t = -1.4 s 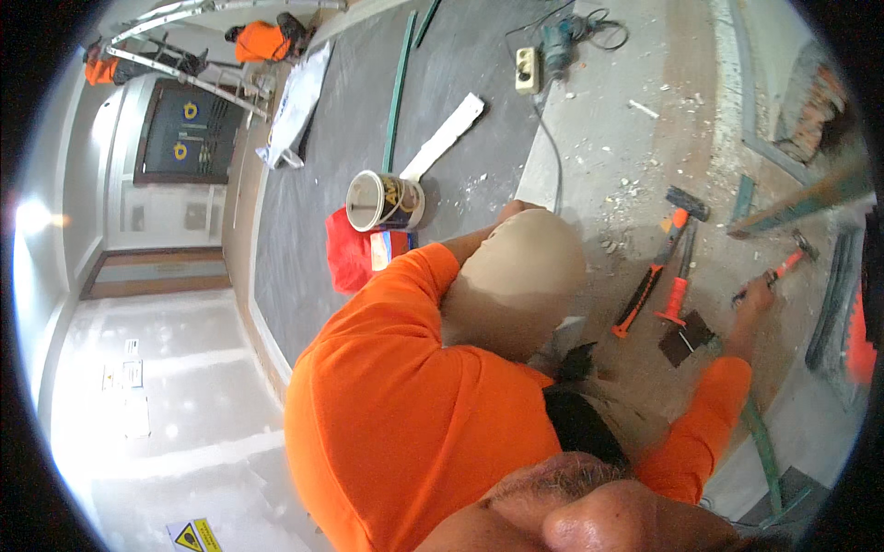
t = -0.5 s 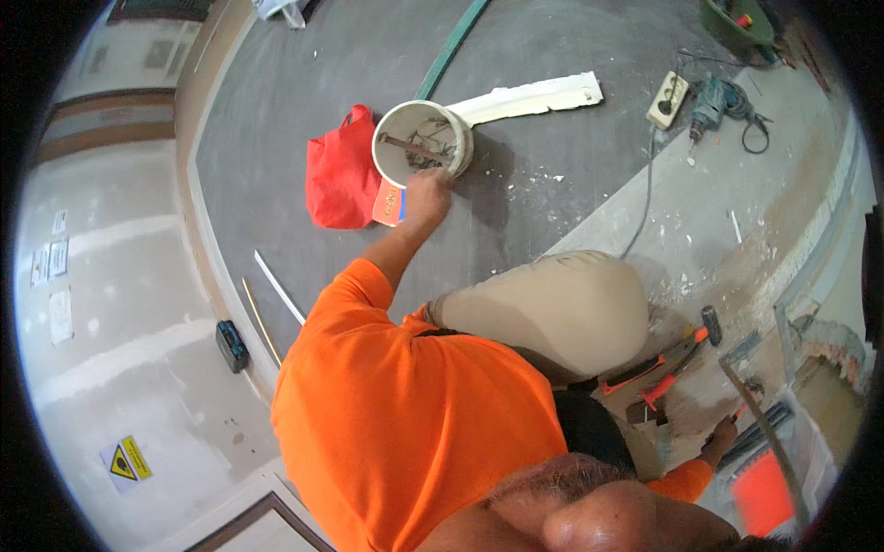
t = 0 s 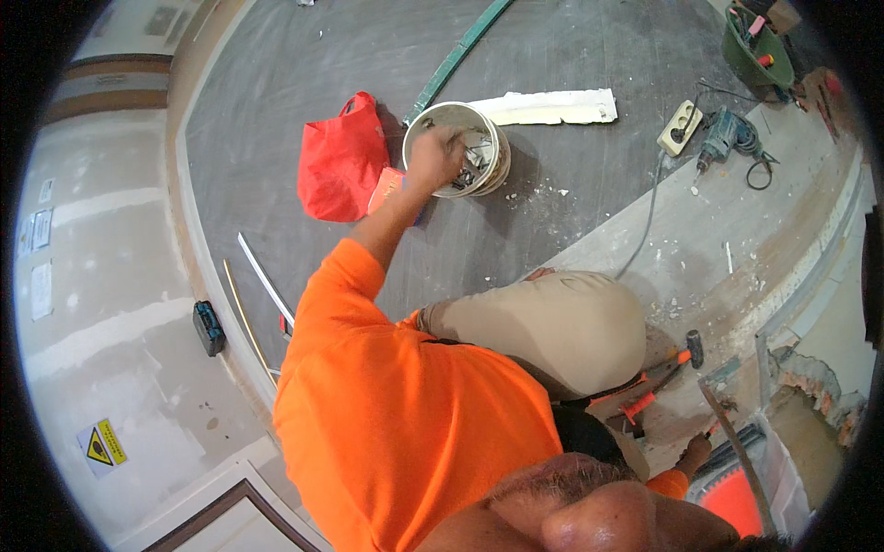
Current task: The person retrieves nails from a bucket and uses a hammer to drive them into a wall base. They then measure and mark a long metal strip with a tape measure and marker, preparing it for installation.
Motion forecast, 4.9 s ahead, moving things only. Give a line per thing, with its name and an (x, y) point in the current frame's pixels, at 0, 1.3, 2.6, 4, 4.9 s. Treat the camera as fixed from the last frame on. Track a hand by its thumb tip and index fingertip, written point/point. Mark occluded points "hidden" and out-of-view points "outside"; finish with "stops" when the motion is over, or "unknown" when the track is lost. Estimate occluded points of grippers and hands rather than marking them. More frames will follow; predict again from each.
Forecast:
claw hammer with orange and black handle: (716, 425) (692, 415) (700, 415) (748, 388) (747, 392)
left hand: (466, 145)/(465, 135) (607, 101)/(600, 50) (763, 344)/(764, 334) (757, 353)/(759, 350) (754, 352)/(756, 348)
right hand: (703, 430)/(697, 442) (670, 426)/(662, 429) (676, 424)/(674, 417) (727, 395)/(728, 397) (726, 397)/(728, 399)

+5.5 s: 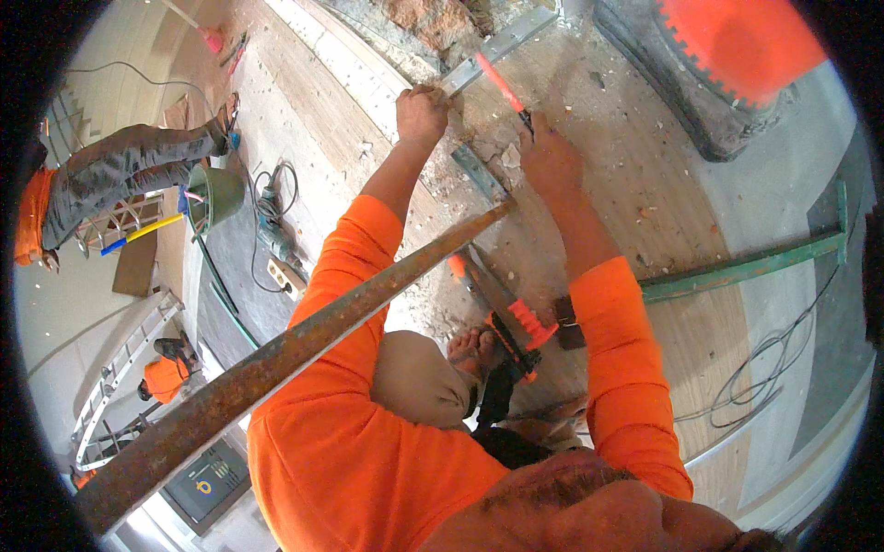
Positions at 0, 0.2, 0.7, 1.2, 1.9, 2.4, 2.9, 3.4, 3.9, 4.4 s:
claw hammer with orange and black handle: (500, 84) (508, 59) (530, 51) (512, 72) (560, 31) (498, 67) (507, 60) (497, 51) (498, 72) (655, 140)
right hand: (524, 129)/(537, 114) (526, 113)/(538, 100) (525, 112)/(537, 96) (524, 120)/(536, 108) (538, 103)/(549, 84) (536, 108)/(546, 93) (539, 97)/(552, 84) (528, 102)/(540, 85) (524, 110)/(537, 102) (657, 205)/(653, 195)

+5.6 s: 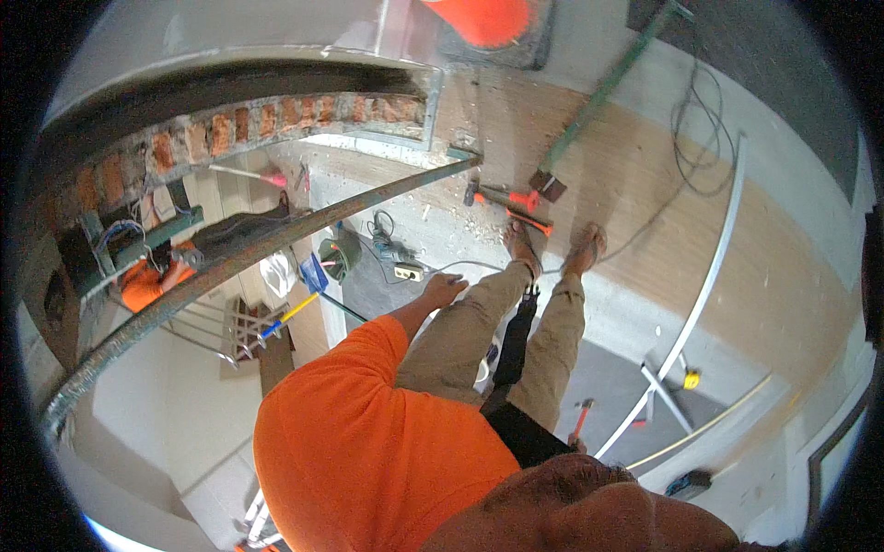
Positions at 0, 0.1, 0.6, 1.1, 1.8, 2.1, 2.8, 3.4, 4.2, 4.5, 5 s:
claw hammer with orange and black handle: (581, 420) (552, 414) (651, 411) (771, 388) hidden hidden (836, 261) (852, 277) (857, 286) (854, 286) (840, 270)
left hand: (465, 285)/(459, 279) (476, 281)/(470, 272) (469, 295)/(460, 283) (552, 338)/(538, 322) (681, 288)/(663, 270) (680, 373)/(665, 368) (718, 434)/(709, 428) (738, 435)/(735, 429) (750, 435)/(747, 429) (751, 440)/(747, 435) (756, 449)/(748, 447)
right hand: (563, 434)/(563, 440) (563, 414)/(562, 420) (629, 410)/(625, 420) (758, 401)/(751, 415) (828, 318)/(830, 328) (852, 282)/(855, 288) (847, 273)/(849, 277) (855, 281)/(858, 271) (862, 293)/(865, 284) (861, 288)/(865, 281) unknown

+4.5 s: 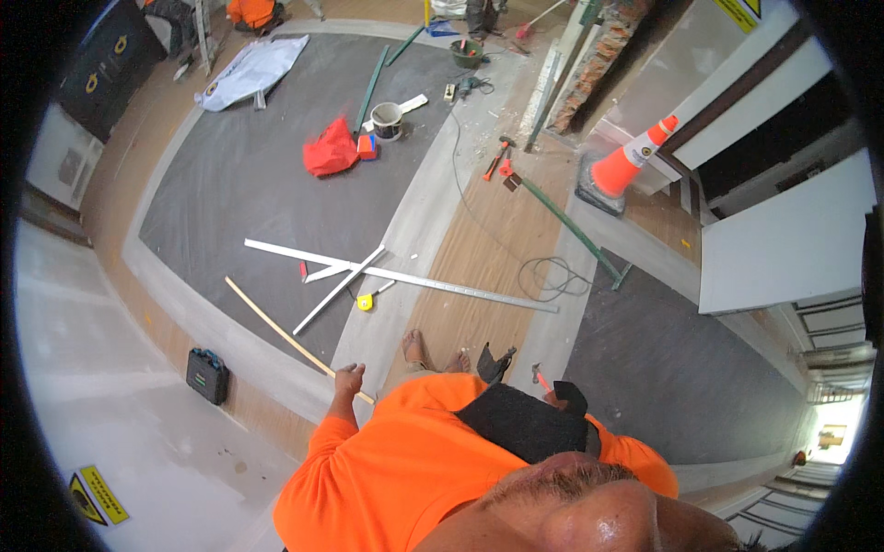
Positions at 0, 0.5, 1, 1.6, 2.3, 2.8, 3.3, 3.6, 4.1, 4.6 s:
claw hammer with orange and black handle: (543, 382) (539, 373) (539, 391) (504, 366) (513, 370) (519, 373) (511, 374) (509, 375) (498, 373) (467, 374)
left hand: (363, 365)/(355, 367) (361, 372)/(349, 370) (367, 343)/(355, 340) (329, 319)/(322, 317) (339, 314)/(332, 314) (353, 328)/(345, 329) (349, 335)/(342, 336) (345, 333)/(338, 334) (347, 345)/(337, 341) (368, 383)/(370, 366)
right hand: (548, 390)/(550, 396) (556, 410)/(557, 417) (533, 400)/(535, 407) (505, 395)/(506, 404) (500, 403)/(503, 411) (518, 391)/(522, 399) (515, 391)/(519, 400) (509, 392)/(514, 401) (499, 392)/(508, 402) (470, 384)/(479, 375)

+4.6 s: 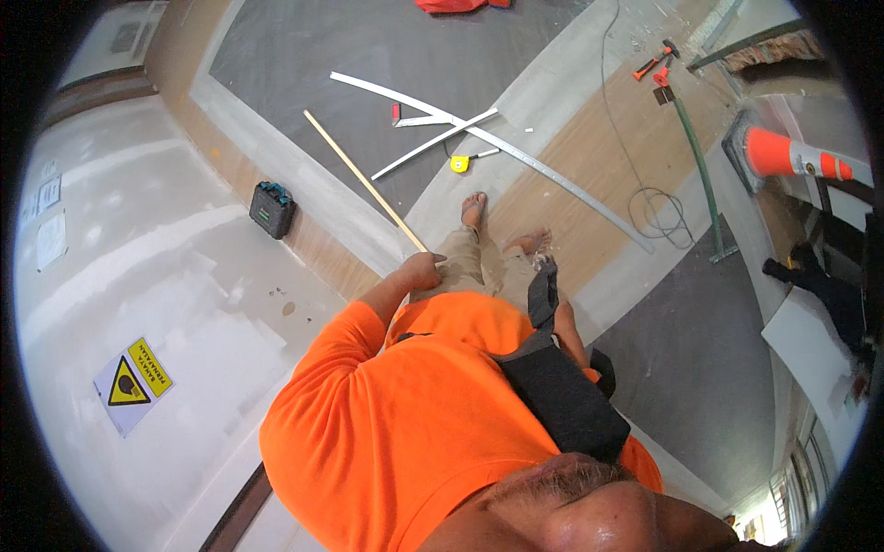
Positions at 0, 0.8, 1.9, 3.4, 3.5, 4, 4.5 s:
claw hammer with orange and black handle: (539, 307) (491, 287) (520, 196) stops
yellow tape measure: (460, 164) (460, 164) (480, 168) (552, 187) stops
left hand: (435, 281)/(443, 258) (360, 273)/(381, 252) (475, 179)/(489, 155) (447, 159)/(454, 144) (445, 158)/(450, 143) (437, 125)/(436, 112) (430, 117)/(434, 107)
right hand: (537, 313)/(549, 305) (483, 296)/(496, 296) (513, 173)/(519, 167) (544, 198)/(559, 185) (544, 199)/(559, 186) (538, 197)/(550, 181) (539, 198)/(551, 184)

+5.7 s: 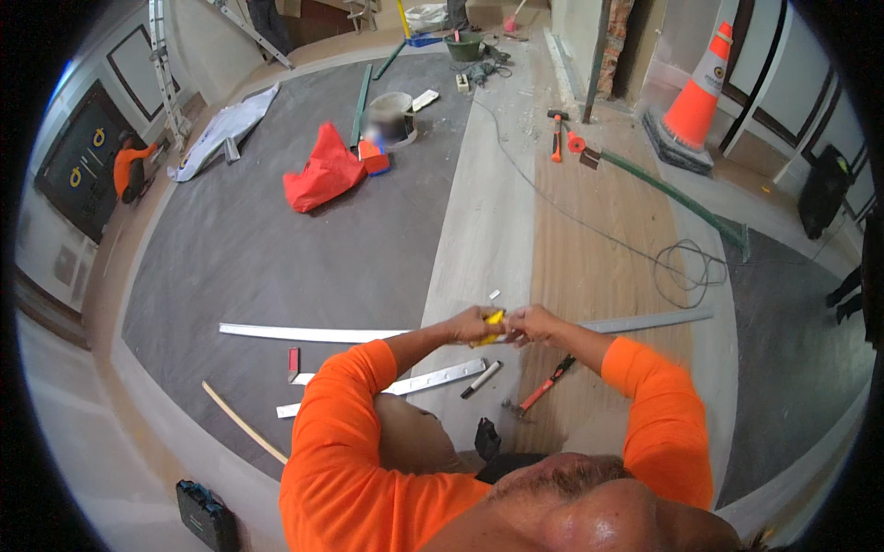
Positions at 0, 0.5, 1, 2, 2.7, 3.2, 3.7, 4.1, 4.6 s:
claw hammer with orange and black handle: (540, 391) (540, 391) (540, 387) (618, 407) (587, 409) hidden hidden hidden hidden
yellow tape measure: (492, 326) (455, 347) (444, 362) (423, 388) (403, 399) (391, 406) (420, 363) (437, 374) (436, 355)
left hand: (507, 327)/(503, 321) (479, 336)/(474, 344) (403, 415)/(407, 426) (428, 376)/(427, 392) (439, 375)/(446, 385) (378, 394)/(397, 399) (403, 338)/(420, 344) (417, 347)/(433, 353) (419, 344)/(437, 346)
right hand: (504, 320)/(500, 325) (532, 310)/(530, 311) (560, 371)/(562, 345) (628, 413)/(627, 401) (498, 361)/(495, 346) (455, 382)/(444, 369) (442, 247)/(464, 206) (455, 247)/(467, 236) (420, 366)/(437, 338)

